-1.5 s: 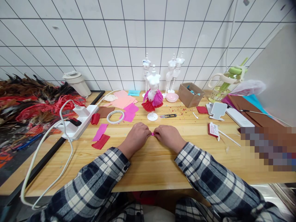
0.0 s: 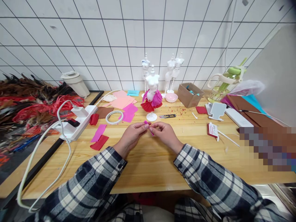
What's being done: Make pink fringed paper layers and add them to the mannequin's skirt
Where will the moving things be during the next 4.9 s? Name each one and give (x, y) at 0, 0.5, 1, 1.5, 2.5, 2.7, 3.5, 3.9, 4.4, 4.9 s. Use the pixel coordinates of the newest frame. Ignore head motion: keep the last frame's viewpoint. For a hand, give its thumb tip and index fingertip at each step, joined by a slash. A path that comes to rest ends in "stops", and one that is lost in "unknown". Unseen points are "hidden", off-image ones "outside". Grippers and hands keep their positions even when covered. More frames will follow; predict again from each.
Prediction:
small folded magenta paper strip: (147, 123) (149, 129) (145, 145) (144, 140) (144, 127) (146, 128) (143, 129) (142, 129) (150, 132) (153, 134)
left hand: (149, 126)/(150, 124) (148, 123)/(149, 123) (153, 140)/(151, 143) (151, 134)/(151, 125) (146, 127)/(146, 128) (147, 128)/(147, 130) (147, 129)/(148, 130) (147, 129)/(147, 130) (151, 132)/(151, 134) (151, 134)/(153, 135)
right hand: (150, 129)/(150, 129) (150, 128)/(150, 129) (148, 136)/(148, 136) (149, 130)/(149, 131) (171, 122)/(170, 121) (185, 126)/(184, 125) (183, 125)/(185, 129) (184, 131)/(184, 132) (151, 135)/(153, 136) (152, 136)/(154, 136)

